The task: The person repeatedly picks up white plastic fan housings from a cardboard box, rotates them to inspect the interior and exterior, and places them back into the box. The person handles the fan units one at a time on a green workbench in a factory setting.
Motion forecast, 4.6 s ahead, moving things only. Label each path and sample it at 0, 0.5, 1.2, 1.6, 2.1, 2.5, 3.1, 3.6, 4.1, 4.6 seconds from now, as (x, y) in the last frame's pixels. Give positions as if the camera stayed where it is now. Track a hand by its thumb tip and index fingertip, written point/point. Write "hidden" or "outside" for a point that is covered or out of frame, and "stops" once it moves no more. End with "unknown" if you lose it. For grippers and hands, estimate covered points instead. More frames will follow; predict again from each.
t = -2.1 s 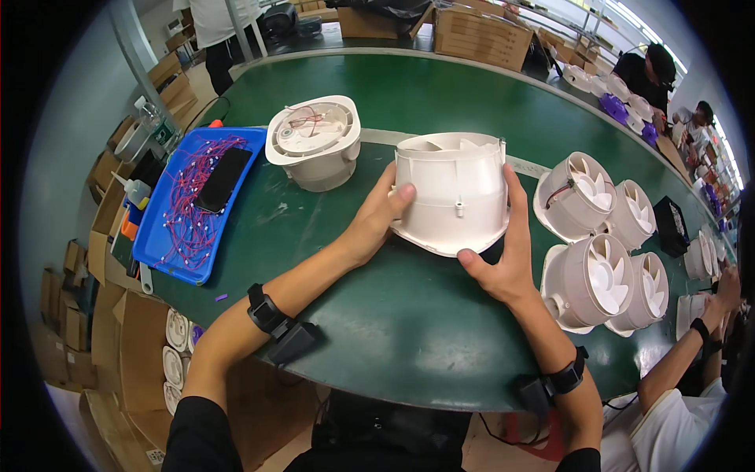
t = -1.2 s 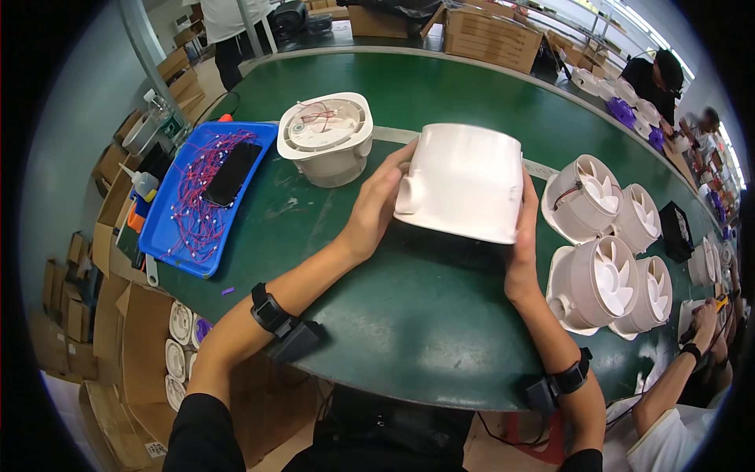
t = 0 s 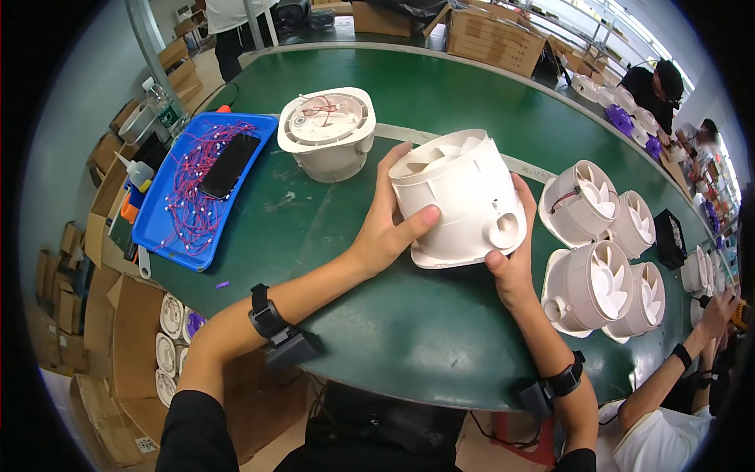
white plastic fan housing: (460, 201) (477, 196) (467, 203) (474, 202) (475, 202) (475, 201) (473, 200) (444, 183) (445, 197) (469, 185)
left hand: (438, 210)/(407, 146) (430, 191)/(426, 157) (434, 235)/(430, 166) (422, 215)/(441, 176) (421, 219)/(439, 175) (423, 220)/(438, 175) (415, 189)/(414, 153) (388, 161)/(424, 162) (416, 183)/(400, 152) (403, 175)/(420, 160)
right hand: (486, 254)/(517, 173) (552, 216)/(507, 185) (482, 272)/(528, 180) (452, 272)/(526, 198) (452, 272)/(525, 203) (451, 269)/(526, 208) (555, 213)/(497, 184) (525, 198)/(471, 195) (454, 259)/(510, 178) (518, 221)/(507, 187)

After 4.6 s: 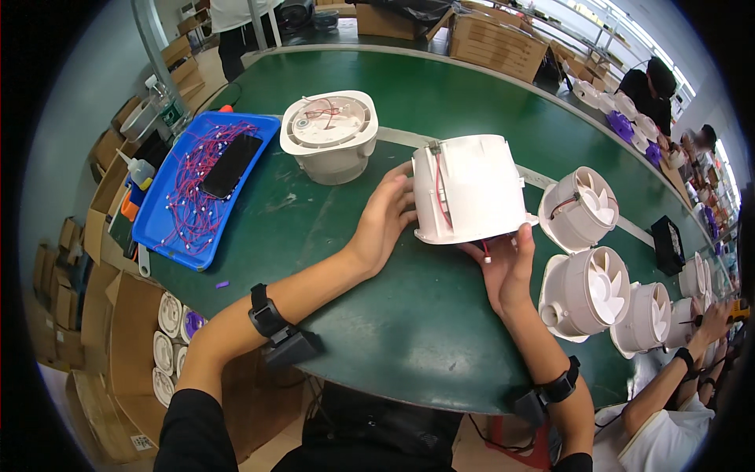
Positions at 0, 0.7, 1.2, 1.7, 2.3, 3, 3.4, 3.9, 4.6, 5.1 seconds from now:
white plastic fan housing: (470, 190) (465, 191) (459, 200) (462, 205) (462, 209) (466, 210) (466, 209) (474, 197) (449, 177) (459, 197)
left hand: (405, 179)/(422, 164) (418, 194)/(435, 164) (427, 201)/(428, 166) (414, 214)/(420, 167) (422, 240)/(426, 176) (413, 237)/(433, 178) unknown
right hand: (518, 227)/(507, 193) (512, 228)/(505, 191) (491, 246)/(510, 187) (483, 276)/(527, 189) (449, 288)/(531, 204) (447, 287)/(526, 211) (448, 285)/(524, 210) (515, 247)/(523, 189) (527, 207)/(485, 194) (513, 235)/(505, 187)

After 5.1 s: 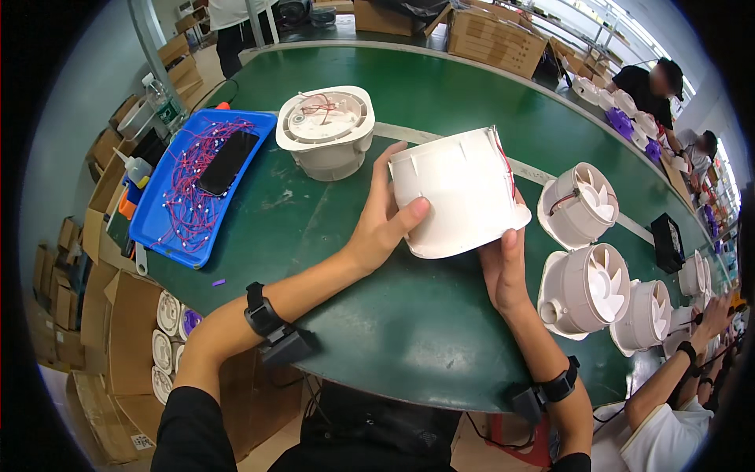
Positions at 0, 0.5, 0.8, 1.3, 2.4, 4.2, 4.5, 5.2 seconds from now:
white plastic fan housing: (457, 192) (497, 179) (492, 177) (461, 205) (464, 175) (512, 184) (524, 173) (524, 173)
white plastic fan housing: (326, 132) (326, 132) (326, 132) (326, 132) (326, 132) (326, 132) (326, 132) (381, 158)
left hand: (424, 199)/(403, 146) (430, 205)/(420, 139) (432, 210)/(421, 142) (412, 214)/(422, 161) (394, 163)/(414, 143) (474, 214)/(479, 159) (396, 159)/(395, 126) (330, 108)/(346, 108)
right hand: (511, 231)/(503, 182) (561, 215)/(481, 191) (560, 216)/(480, 194) (497, 247)/(509, 182) (538, 211)/(480, 191) (418, 293)/(433, 299) (420, 291)/(424, 292) (419, 288)/(424, 228)

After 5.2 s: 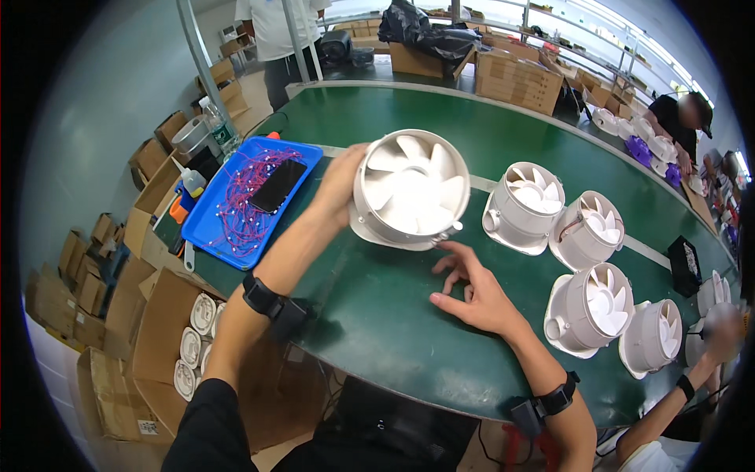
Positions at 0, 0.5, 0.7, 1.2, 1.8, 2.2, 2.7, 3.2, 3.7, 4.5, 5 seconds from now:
white plastic fan housing: (409, 189) (451, 225) (472, 220) (451, 236) (442, 206) (456, 222) (458, 224) (455, 225) (454, 224) (444, 229) (449, 227)
left hand: (368, 146)/(381, 146) (402, 194)/(425, 189) (416, 207)/(434, 185) (429, 251)/(428, 180) (414, 205)/(415, 187) (430, 237)/(424, 186) (432, 242)/(435, 195) (430, 246)/(432, 197) (388, 192)/(429, 191) (398, 200)/(431, 198) (412, 222)/(413, 189)
right hand: (436, 299)/(443, 248) (446, 281)/(501, 209) (471, 266)/(519, 217) (499, 251)/(497, 222) (459, 268)/(516, 208) (471, 266)/(518, 209) (472, 266)/(514, 210) (457, 278)/(509, 212) (453, 284)/(511, 212) (519, 248)/(470, 233) (472, 285)/(516, 220)

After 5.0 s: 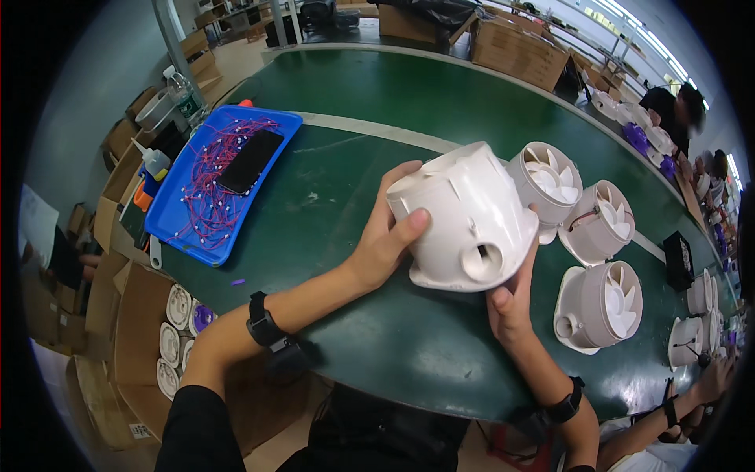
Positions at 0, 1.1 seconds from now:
white plastic fan housing: (465, 218) (483, 227)
left hand: (423, 212)/(417, 167) (429, 211)/(442, 170)
right hand: (498, 295)/(533, 210) (565, 243)/(510, 210)

